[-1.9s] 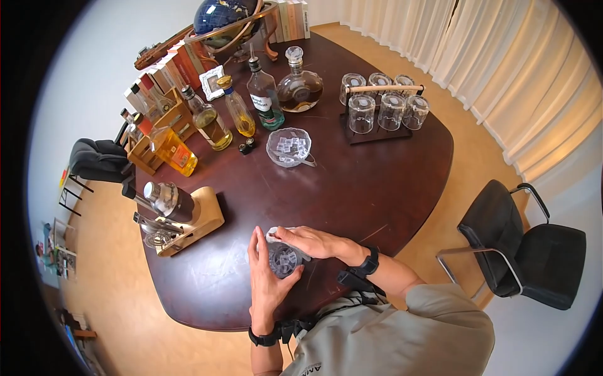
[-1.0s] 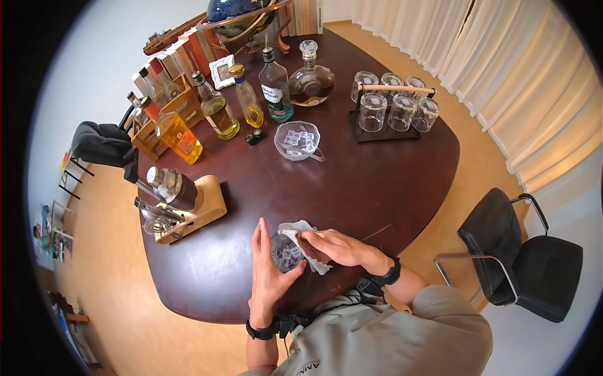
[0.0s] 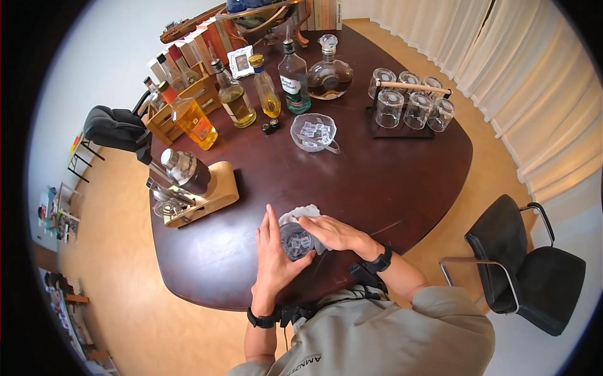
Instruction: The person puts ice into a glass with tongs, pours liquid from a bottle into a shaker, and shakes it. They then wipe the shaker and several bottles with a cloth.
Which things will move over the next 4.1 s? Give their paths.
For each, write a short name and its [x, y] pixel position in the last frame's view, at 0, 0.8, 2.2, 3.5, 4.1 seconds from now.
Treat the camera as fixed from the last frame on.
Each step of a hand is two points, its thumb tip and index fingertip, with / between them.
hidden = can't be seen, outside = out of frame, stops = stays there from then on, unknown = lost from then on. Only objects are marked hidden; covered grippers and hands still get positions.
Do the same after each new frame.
grey and pink cloth: [305, 221] [305, 220] [304, 227] [310, 233] [311, 243]
left hand: [310, 254]/[268, 206] [317, 257]/[260, 218] [306, 259]/[278, 220] [316, 262]/[277, 218] [307, 259]/[260, 218]
right hand: [301, 218]/[291, 223] [307, 223]/[296, 225] [303, 229]/[295, 228] [311, 226]/[303, 230] [324, 225]/[303, 231]

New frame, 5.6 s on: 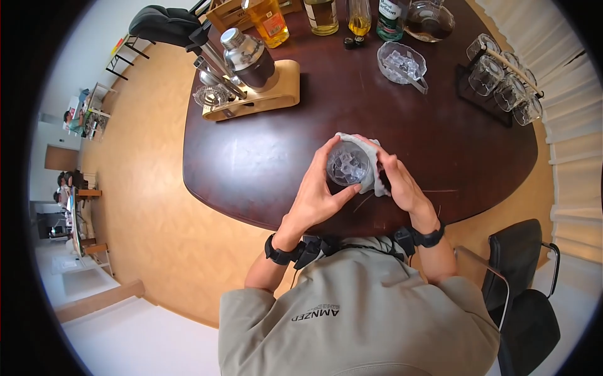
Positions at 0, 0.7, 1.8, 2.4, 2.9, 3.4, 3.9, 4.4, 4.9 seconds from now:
grey and pink cloth: [372, 162] [370, 158] [373, 159] [380, 163] [375, 163] [370, 158] [369, 160] [367, 155] [362, 149]
left hand: [361, 191]/[334, 137] [363, 181]/[333, 137] [363, 183]/[342, 143] [362, 189]/[339, 139] [359, 185]/[339, 138] [365, 185]/[329, 132] [364, 191]/[335, 129] [362, 187]/[331, 141] [368, 189]/[323, 127]
right hand: [389, 152]/[356, 141] [376, 140]/[348, 139] [389, 139]/[356, 140] [392, 140]/[358, 148] [389, 139]/[360, 146] [400, 146]/[358, 141] [398, 147]/[353, 139] [387, 140]/[348, 139] [383, 136]/[343, 136]

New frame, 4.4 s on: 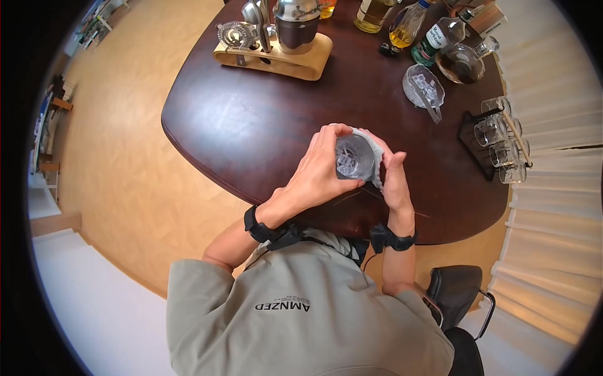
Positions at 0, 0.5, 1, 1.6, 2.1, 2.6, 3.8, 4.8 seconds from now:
clear glass tumbler with ice: [353, 158] [355, 158] [353, 156] [354, 158] [350, 156] [351, 157] [370, 146] [335, 121]
grey and pink cloth: [377, 156] [373, 149] [370, 150] [367, 153] [370, 141] [369, 142] [363, 193] [406, 158]
left hand: [360, 184]/[348, 129] [365, 188]/[349, 113] [353, 181]/[346, 110] [351, 181]/[343, 108] [351, 178]/[339, 107] [357, 184]/[341, 112] [382, 176]/[373, 116] [354, 149]/[336, 85]
right hand: [405, 149]/[360, 134] [402, 144]/[356, 129] [395, 138]/[353, 137] [400, 134]/[355, 124] [408, 148]/[365, 136] [395, 156]/[373, 150] [402, 150]/[361, 145] [382, 184]/[403, 157]

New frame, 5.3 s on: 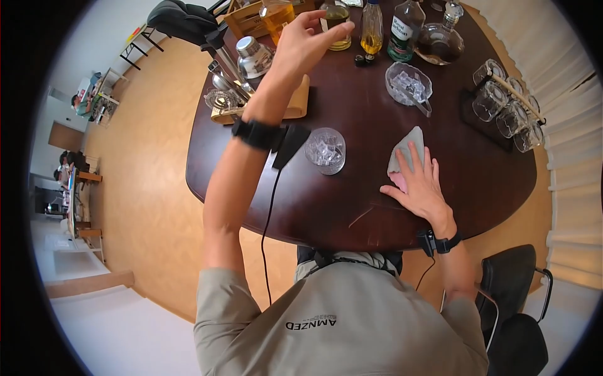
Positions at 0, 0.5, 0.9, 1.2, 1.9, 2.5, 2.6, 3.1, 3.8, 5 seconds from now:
clear glass tumbler with ice: [325, 150] [325, 150] [326, 150] [304, 139] [296, 136] stops
grey and pink cloth: [406, 157] [400, 155] [349, 171] [331, 159] [362, 157] [387, 155] [388, 156] [392, 157] [399, 159] [392, 164]
amber liquor bottle with orange neck: [277, 19] [277, 19] [277, 19] [277, 19] [277, 19] [289, 18] [290, 19] [317, 37] [375, 121] [365, 153]
left hand: [355, 31]/[323, 16] outside outside outside outside outside outside outside/[291, 3] [366, 69]/[352, 65] [386, 145]/[366, 127]
right hand: [384, 191]/[400, 151] [378, 192]/[395, 151] [336, 214]/[340, 174] [320, 199]/[321, 161] unknown

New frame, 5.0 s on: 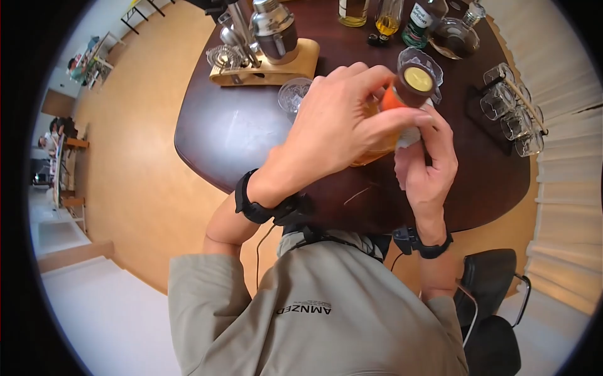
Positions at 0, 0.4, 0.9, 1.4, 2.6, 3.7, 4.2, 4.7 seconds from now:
grey and pink cloth: [408, 139] [388, 184] [392, 182] [400, 176] [427, 148] [423, 161] [430, 157] [419, 163]
amber liquor bottle with orange neck: [384, 122] [396, 128] [402, 126] [400, 130] [403, 135] [399, 140] [406, 141] [400, 146]
left hand: [410, 116]/[390, 96] [424, 144]/[375, 107] [426, 138]/[379, 107] [420, 138]/[387, 104] [401, 153]/[396, 109] [393, 160]/[390, 80] [394, 163]/[395, 82] [395, 166]/[400, 82]
right hand: [408, 139]/[410, 110] [392, 170]/[393, 157] [403, 159]/[409, 147] [422, 136]/[423, 121] [431, 137]/[443, 110] [418, 137]/[419, 118] [426, 133]/[419, 122] [416, 140]/[413, 118]

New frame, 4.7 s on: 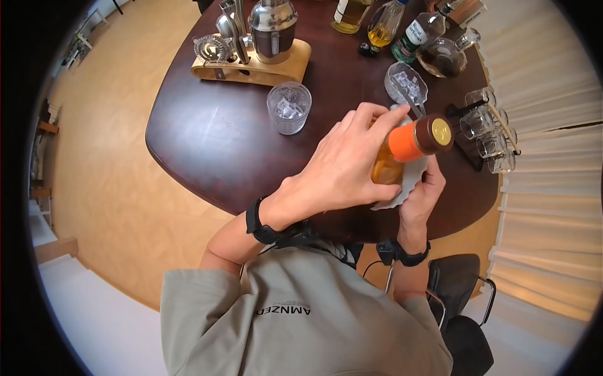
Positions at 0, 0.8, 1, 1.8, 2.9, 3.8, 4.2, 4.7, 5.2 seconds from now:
grey and pink cloth: [408, 180] [405, 173] [409, 177] [406, 161] [377, 161] [415, 159] [385, 172] [408, 169] [414, 153]
amber liquor bottle with orange neck: [389, 162] [388, 158] [389, 160] [381, 149] [379, 132] [396, 148] stops
left hand: [389, 184]/[407, 106] [387, 183]/[399, 125] [388, 184]/[400, 121] [372, 173]/[393, 107] [378, 161]/[383, 108] [424, 149]/[428, 109] [418, 137]/[415, 109] [419, 132]/[413, 126] [410, 130]/[408, 125]
right hand: [408, 159]/[406, 138] [389, 171]/[407, 142] [398, 163]/[417, 133] [379, 168]/[402, 130] [363, 187]/[363, 158] [389, 178]/[409, 149] [364, 197]/[379, 167] [392, 191]/[412, 154] [405, 187]/[409, 144]

